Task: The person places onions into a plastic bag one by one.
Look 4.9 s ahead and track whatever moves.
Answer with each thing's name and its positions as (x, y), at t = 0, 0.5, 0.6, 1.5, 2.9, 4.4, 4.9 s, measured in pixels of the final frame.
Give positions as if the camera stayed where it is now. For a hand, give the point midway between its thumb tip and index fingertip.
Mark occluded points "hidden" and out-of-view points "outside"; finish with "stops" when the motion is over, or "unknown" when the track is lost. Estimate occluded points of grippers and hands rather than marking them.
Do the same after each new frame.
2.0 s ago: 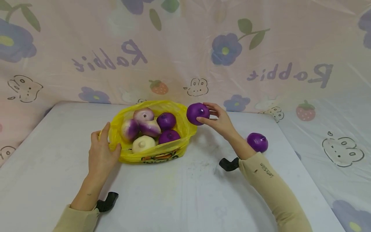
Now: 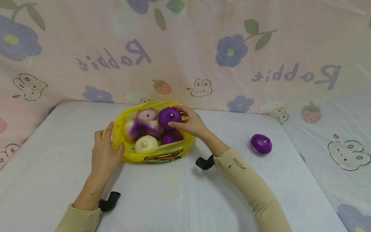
right hand: (172, 115) (171, 115) (171, 115) (185, 112) (219, 119) (256, 124) (263, 133)

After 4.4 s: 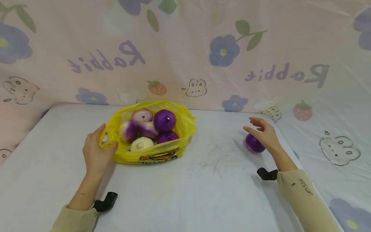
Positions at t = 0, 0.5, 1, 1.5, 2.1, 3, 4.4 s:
purple onion: (255, 142) (255, 142) (255, 142) (251, 141) (239, 135) (217, 125) (190, 116)
right hand: (250, 122) (257, 131) (257, 139) (252, 138) (241, 132) (219, 123) (191, 114)

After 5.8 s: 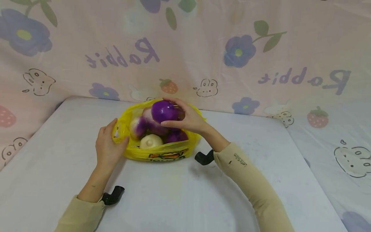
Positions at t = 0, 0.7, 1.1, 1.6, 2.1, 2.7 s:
purple onion: (164, 113) (152, 122) (149, 125) (147, 125) (146, 127) (146, 128)
right hand: (165, 111) (151, 120) (147, 125) (144, 124) (146, 128) (146, 128)

